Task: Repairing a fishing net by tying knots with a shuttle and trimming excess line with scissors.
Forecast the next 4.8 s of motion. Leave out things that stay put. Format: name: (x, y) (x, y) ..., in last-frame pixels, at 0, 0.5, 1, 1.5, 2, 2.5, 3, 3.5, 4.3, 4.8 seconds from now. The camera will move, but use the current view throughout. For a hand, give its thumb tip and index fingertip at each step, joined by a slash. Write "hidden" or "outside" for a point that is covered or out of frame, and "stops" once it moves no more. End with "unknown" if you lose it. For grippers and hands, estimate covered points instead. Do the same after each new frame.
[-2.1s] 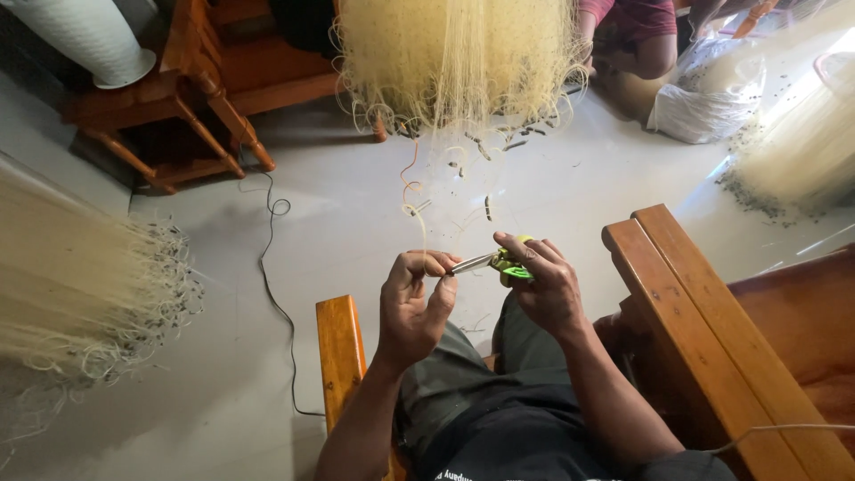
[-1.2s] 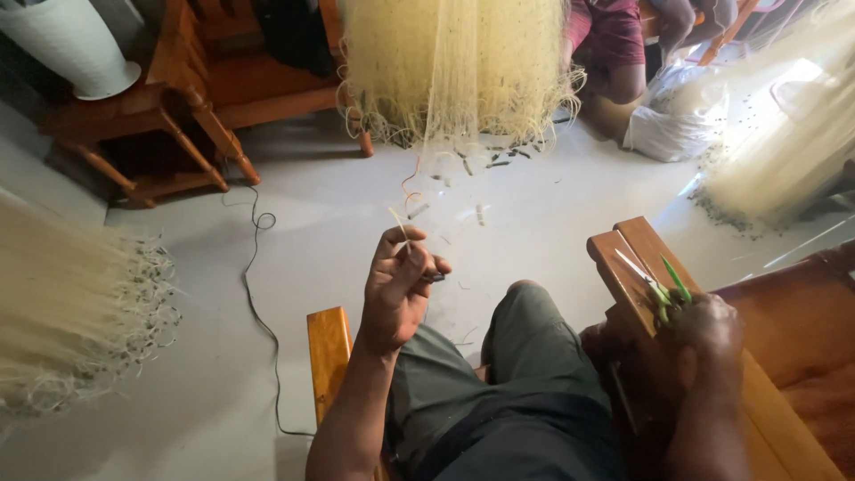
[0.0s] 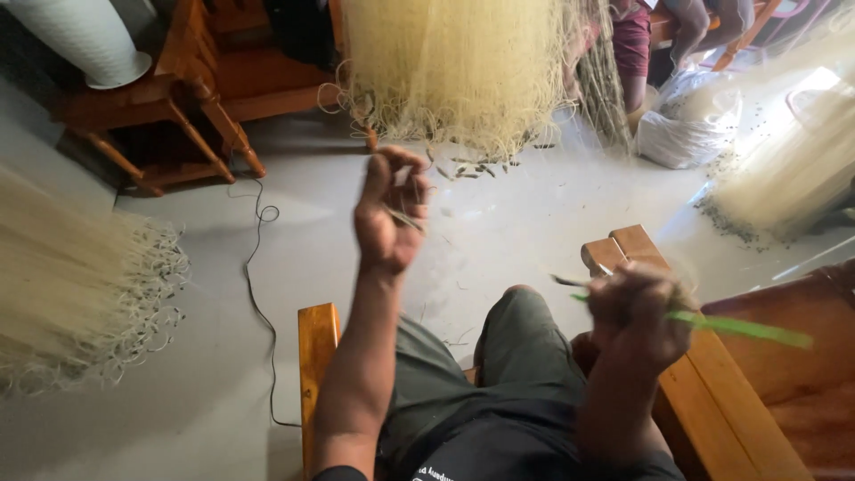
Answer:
green netting shuttle: (695, 319) (581, 245) (506, 246) (615, 325) (616, 246) (571, 248) (482, 270) (688, 333) (598, 248) (613, 248)
pale yellow fishing net with weighted line: (454, 83) (444, 85) (442, 93) (443, 92) (451, 86) (451, 98) (436, 105) (432, 95) (453, 96) (457, 100)
left hand: (379, 163)/(391, 152) (280, 227)/(290, 204) (349, 261)/(360, 235) (367, 166)/(377, 143) (315, 233)/(328, 217) (276, 278)/(250, 243) (396, 289)/(410, 266) (388, 161)/(407, 148) (172, 406)/(157, 378) (235, 287)/(222, 281)
right hand: (657, 281)/(628, 265) (563, 221)/(544, 217) (500, 221)/(472, 223) (555, 295)/(529, 296) (596, 224)/(584, 219) (547, 226)/(537, 229) (493, 243)/(439, 256) (621, 301)/(611, 306) (583, 227)/(569, 214) (603, 223)/(590, 211)

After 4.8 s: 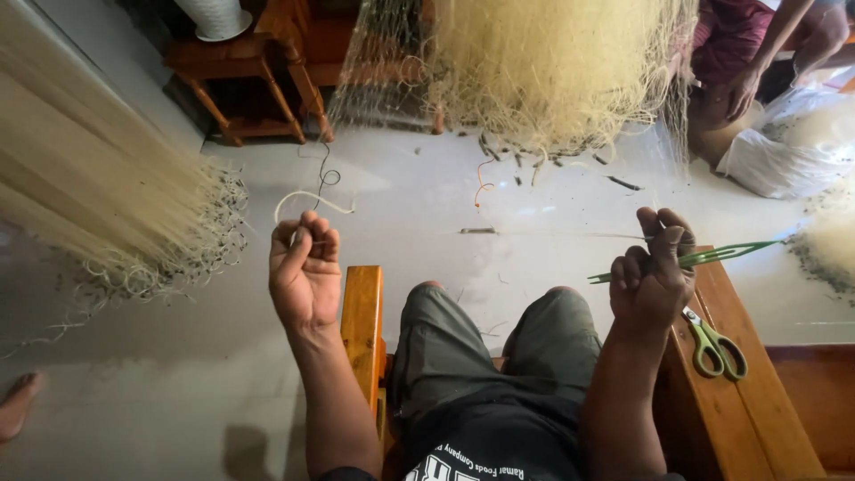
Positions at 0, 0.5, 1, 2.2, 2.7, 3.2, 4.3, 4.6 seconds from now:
green netting shuttle: (687, 261) (690, 268) (661, 270) (592, 251) (490, 242) (512, 275) (518, 279) (523, 285)
pale yellow fishing net with weighted line: (548, 80) (531, 88) (535, 85) (522, 89) (528, 103) (522, 107) (523, 124) (523, 128)
left hand: (304, 232)/(294, 224) (335, 255)/(315, 242) (304, 253)/(282, 246) (373, 262)/(351, 249) (434, 291)/(410, 275) (439, 281)/(423, 271) (464, 278)/(433, 275) (457, 274)/(435, 273)
right hand: (680, 232)/(667, 218) (689, 235)/(678, 220) (655, 240)/(656, 224) (588, 228)/(574, 217) (458, 236)/(459, 230) (489, 264)/(492, 258) (476, 290)/(478, 263) (471, 288)/(473, 276)

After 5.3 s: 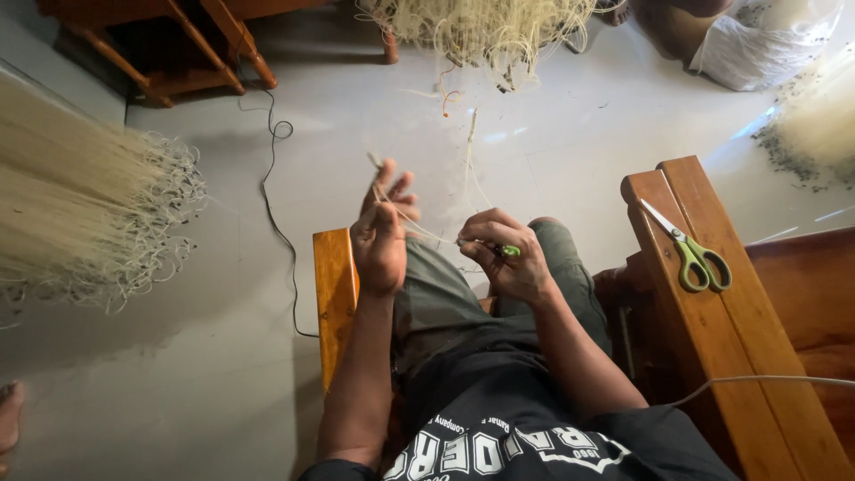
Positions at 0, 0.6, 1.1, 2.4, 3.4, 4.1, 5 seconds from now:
green-handled scissors: (687, 246) (687, 246) (687, 246) (695, 241) (487, 191) (513, 208) (513, 208)
green netting shuttle: (508, 250) (494, 267) (499, 256) (728, 246) (523, 210) (533, 231) (533, 229)
left hand: (383, 211)/(406, 210) (336, 210)/(307, 179) (412, 230)/(298, 172) (362, 225)/(320, 217) (453, 236)/(426, 194) (445, 229)/(447, 224) (439, 233)/(423, 225)
right hand: (458, 246)/(458, 238) (442, 250)/(446, 239) (444, 238)/(455, 218) (697, 273)/(719, 263) (453, 226)/(480, 176) (471, 235)/(495, 201) (472, 233)/(497, 203)

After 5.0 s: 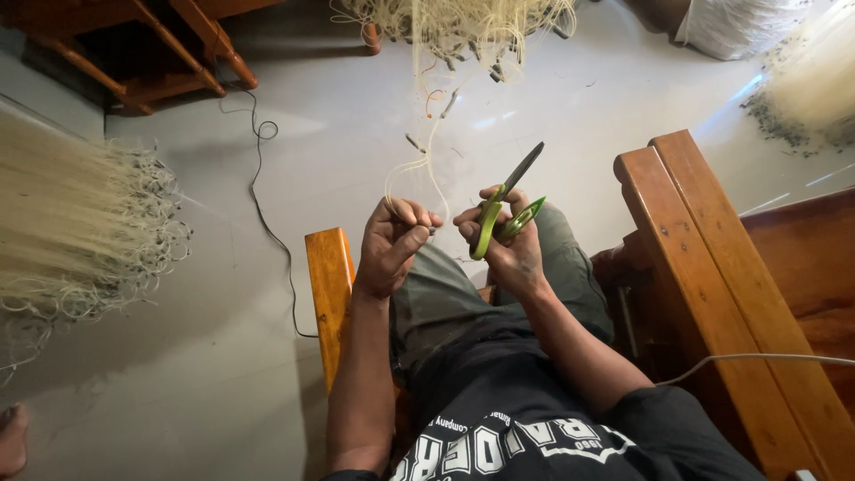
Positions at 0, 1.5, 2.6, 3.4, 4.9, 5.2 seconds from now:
green-handled scissors: (498, 200) (462, 218) (473, 216) (465, 223) (440, 264) (446, 260)
green netting shuttle: (521, 219) (483, 240) (497, 230) (491, 235) (479, 265) (486, 260)
left hand: (426, 229)/(410, 223) (417, 221)/(399, 222) (358, 239)/(360, 236) (335, 225)/(338, 222) (397, 210)/(365, 218) (398, 211)/(365, 220)
right hand: (460, 227)/(484, 195) (464, 229)/(468, 201) (461, 235)/(474, 204) (458, 241)/(466, 210) (450, 296)/(432, 269) (455, 295)/(437, 266)

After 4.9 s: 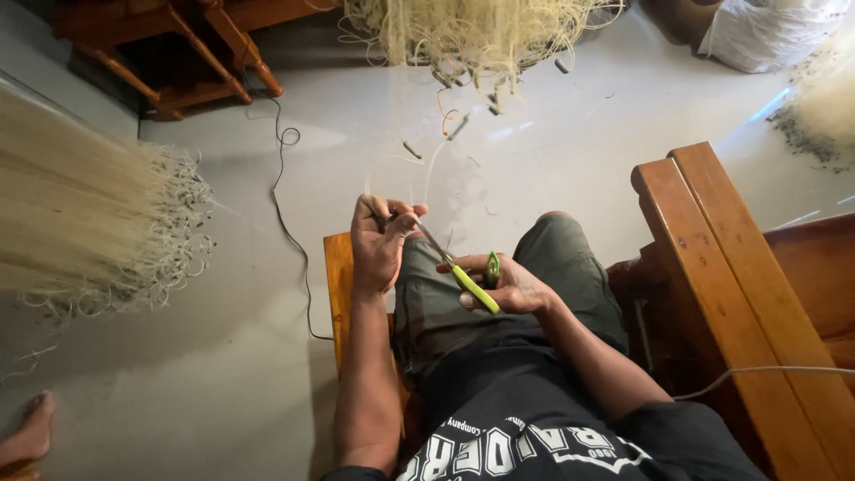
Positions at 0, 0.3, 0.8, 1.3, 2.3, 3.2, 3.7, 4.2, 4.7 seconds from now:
green-handled scissors: (454, 267) (460, 264) (463, 264) (464, 264) (493, 271) (694, 230) (707, 238) stops
green netting shuttle: (493, 270) (499, 266) (504, 265) (505, 265) (508, 263) (718, 240) (800, 199) (455, 218) (627, 179)
pale yellow fishing net with weighted line: (474, 40) (472, 42) (476, 40) (477, 41) (479, 44) (470, 16) outside (477, 3) (479, 15)
left hand: (414, 213)/(383, 221) (414, 214)/(382, 222) (414, 216)/(386, 221) (419, 219)/(389, 224) (400, 218)/(378, 224) (425, 224)/(432, 223) (408, 231)/(404, 229) (484, 268)/(441, 244) (430, 221)/(394, 225)
right hand: (463, 300)/(446, 273) (467, 299)/(451, 271) (472, 299)/(451, 269) (475, 300)/(452, 271) (495, 288)/(478, 253) (707, 253)/(719, 249) (745, 213)/(788, 203) (458, 237)/(449, 231) (657, 180)/(626, 159)

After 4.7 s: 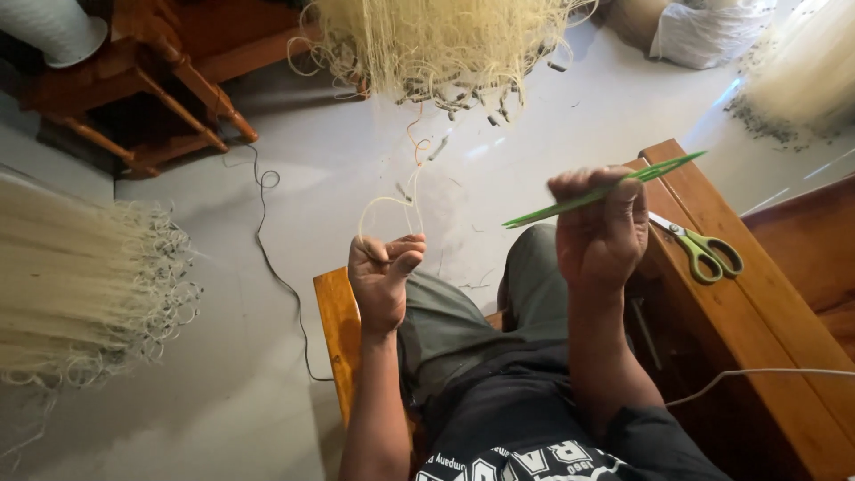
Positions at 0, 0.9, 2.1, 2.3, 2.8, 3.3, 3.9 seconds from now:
green netting shuttle: (604, 191) (724, 183) (469, 243) (466, 253) (480, 252) stops
pale yellow fishing net with weighted line: (441, 53) (430, 61) (429, 67) (428, 71) (429, 72) (430, 65) (439, 64)
left hand: (419, 253)/(384, 261) (406, 252)/(381, 260) (438, 252)/(407, 264) (445, 253)/(415, 265) (440, 251)/(415, 262) (414, 250)/(422, 256) (442, 254)/(433, 255)
right hand: (633, 189)/(600, 172) (717, 168)/(703, 181) (450, 267)/(446, 230) (446, 263)/(444, 241) (466, 249)/(459, 243) (452, 242)/(451, 237) (460, 237)/(459, 234)

